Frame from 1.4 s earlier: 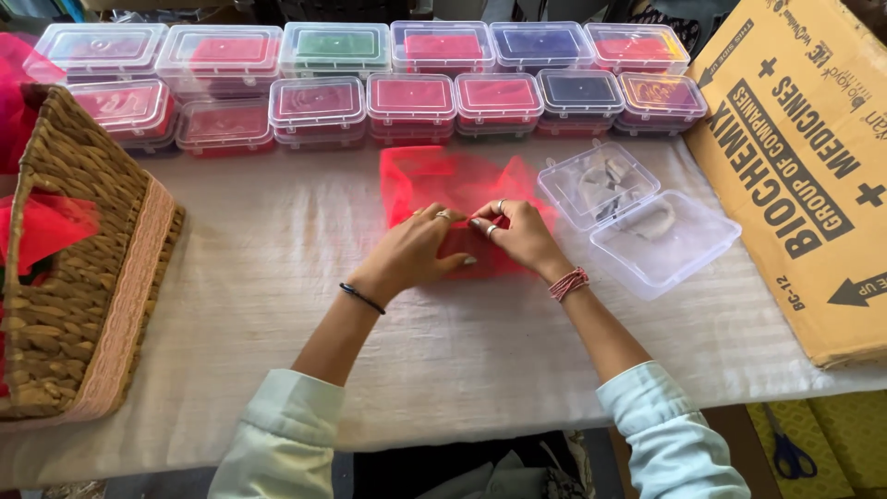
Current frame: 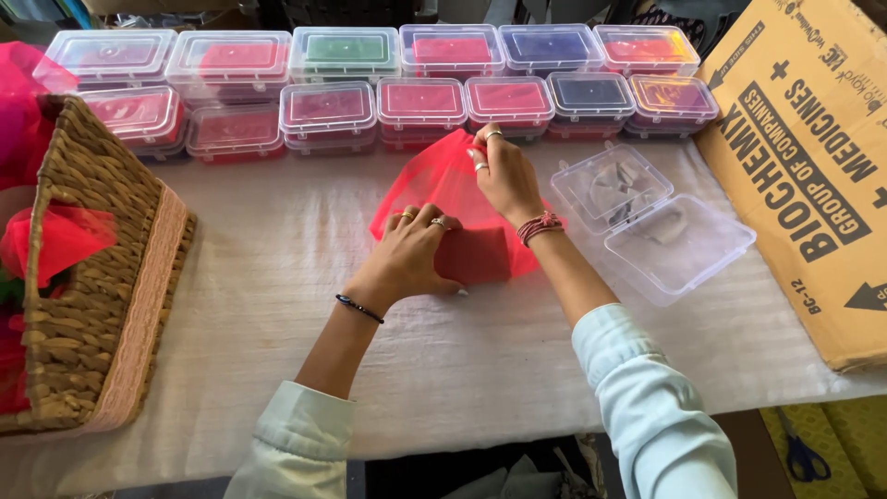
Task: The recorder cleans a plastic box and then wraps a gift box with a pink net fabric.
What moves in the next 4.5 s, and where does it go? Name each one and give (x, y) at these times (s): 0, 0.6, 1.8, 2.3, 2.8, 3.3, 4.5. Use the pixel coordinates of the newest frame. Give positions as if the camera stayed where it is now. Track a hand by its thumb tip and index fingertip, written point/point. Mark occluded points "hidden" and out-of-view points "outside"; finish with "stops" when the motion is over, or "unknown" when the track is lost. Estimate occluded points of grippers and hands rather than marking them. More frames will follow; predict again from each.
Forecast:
pink net fabric: (455, 208) (456, 212) (492, 217) (475, 221) (455, 213) (477, 219) (456, 214)
right hand: (471, 149)/(479, 144) (472, 160)/(479, 155) (575, 240)/(579, 228) (481, 196)/(491, 146) (486, 150)/(496, 125) (522, 301)/(514, 248) (472, 161)/(472, 146)

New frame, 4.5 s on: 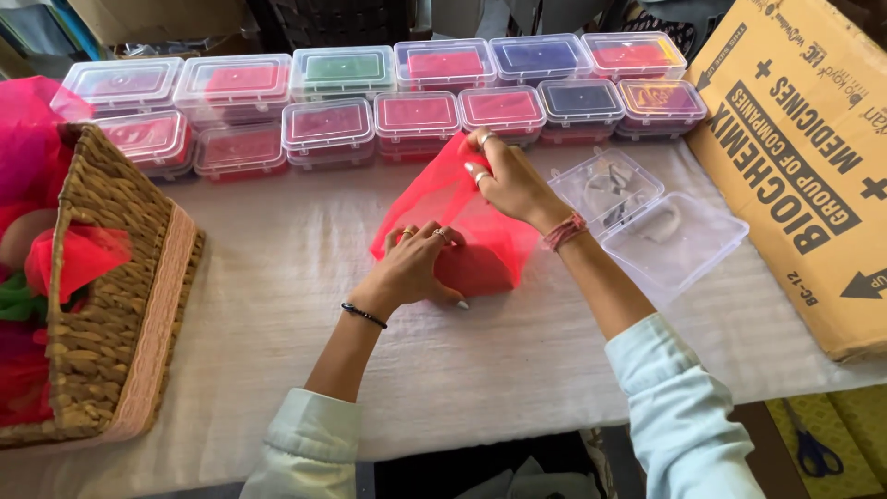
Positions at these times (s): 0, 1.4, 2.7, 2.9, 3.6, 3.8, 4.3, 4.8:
pink net fabric: (455, 222) (482, 224) (487, 225) (478, 224) (472, 232) (471, 234) stops
left hand: (461, 310)/(459, 243) (459, 311)/(474, 241) (396, 244)/(387, 243) (365, 214)/(370, 221) (359, 235)/(353, 212) (342, 215)/(330, 205) (381, 250)/(375, 252) (344, 214)/(342, 198)
right hand: (467, 170)/(467, 155) (596, 302)/(576, 282) (461, 305)/(461, 248) stops

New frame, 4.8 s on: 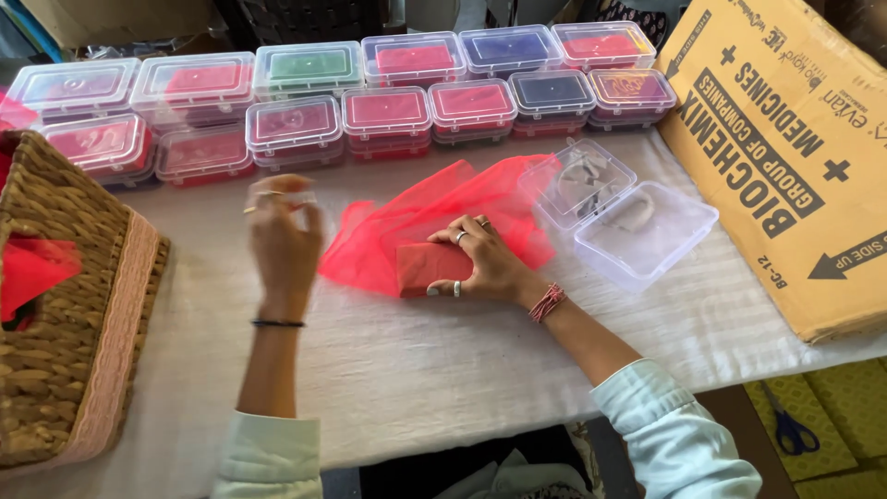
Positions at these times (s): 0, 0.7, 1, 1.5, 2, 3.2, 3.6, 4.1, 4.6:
pink net fabric: (437, 226) (443, 235) (437, 240) (433, 233) (430, 233) (435, 263) (440, 265) (439, 269) (408, 281)
left hand: (312, 210)/(309, 194) (433, 267)/(427, 238) (444, 294)/(431, 237) (439, 295)/(437, 245) (441, 292)/(425, 249) (381, 276)/(352, 226) (406, 291)/(416, 226) (344, 292)/(356, 280) (291, 253)/(292, 195)
right hand: (431, 294)/(433, 238) (461, 234)/(459, 213) (448, 190)/(470, 155) (416, 139)/(415, 131) (426, 247)/(439, 171) (447, 298)/(444, 269) (454, 301)/(431, 269) (448, 301)/(435, 253) (466, 301)/(430, 277)

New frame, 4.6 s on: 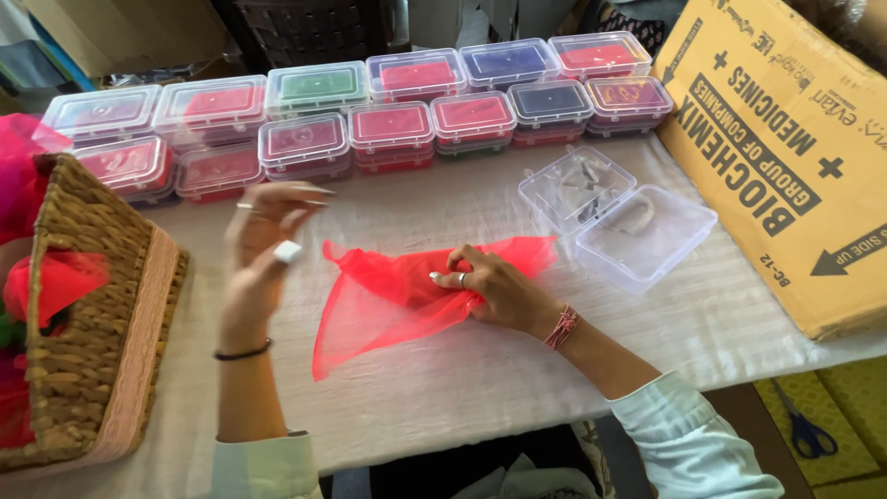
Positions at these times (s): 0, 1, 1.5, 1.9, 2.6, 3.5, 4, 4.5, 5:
pink net fabric: (416, 284) (441, 255) (438, 256) (448, 277) (449, 265) (446, 278) (461, 274) (454, 279) (448, 277)
small rectangular gift box: (446, 283) (438, 263) (442, 260) (447, 281) (443, 278) (444, 284) (450, 285) (451, 290) (449, 283)
left hand: (304, 254)/(304, 201) (424, 267)/(432, 233) (427, 272)/(426, 246) (427, 276)/(415, 255) (415, 252)/(410, 247) (434, 281)/(427, 267) (451, 318)/(459, 265) (446, 317)/(456, 275) (384, 303)/(386, 264)
right hand: (472, 303)/(437, 279) (471, 269)/(440, 248) (475, 270)/(451, 243) (465, 269)/(460, 248) (503, 217)/(488, 211) (482, 298)/(476, 269) (551, 240)/(538, 227) (468, 319)/(448, 258) (477, 296)/(455, 268)

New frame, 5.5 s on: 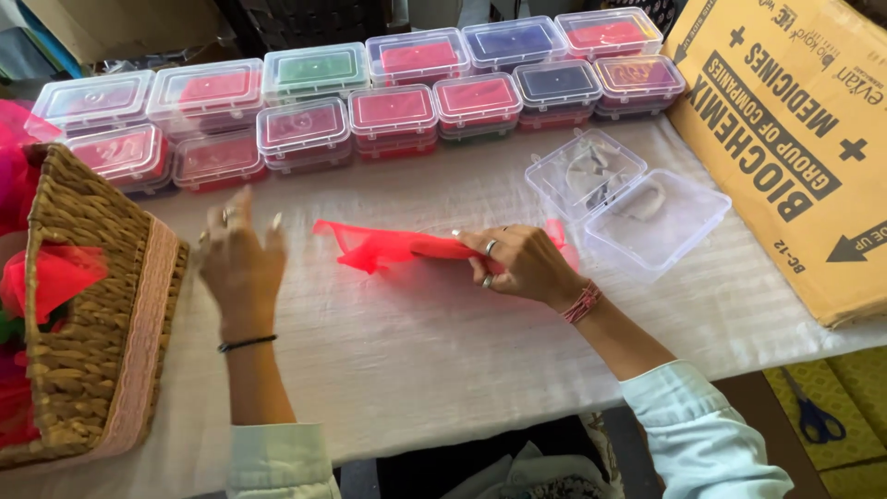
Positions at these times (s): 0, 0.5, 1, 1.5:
pink net fabric: (437, 248) (444, 261) (454, 279) (452, 273)
small rectangular gift box: (455, 254) (454, 266) (452, 278) (450, 272)
left hand: (295, 230)/(275, 204) (422, 256)/(424, 218) (415, 232)/(409, 245) (424, 249)/(421, 243)

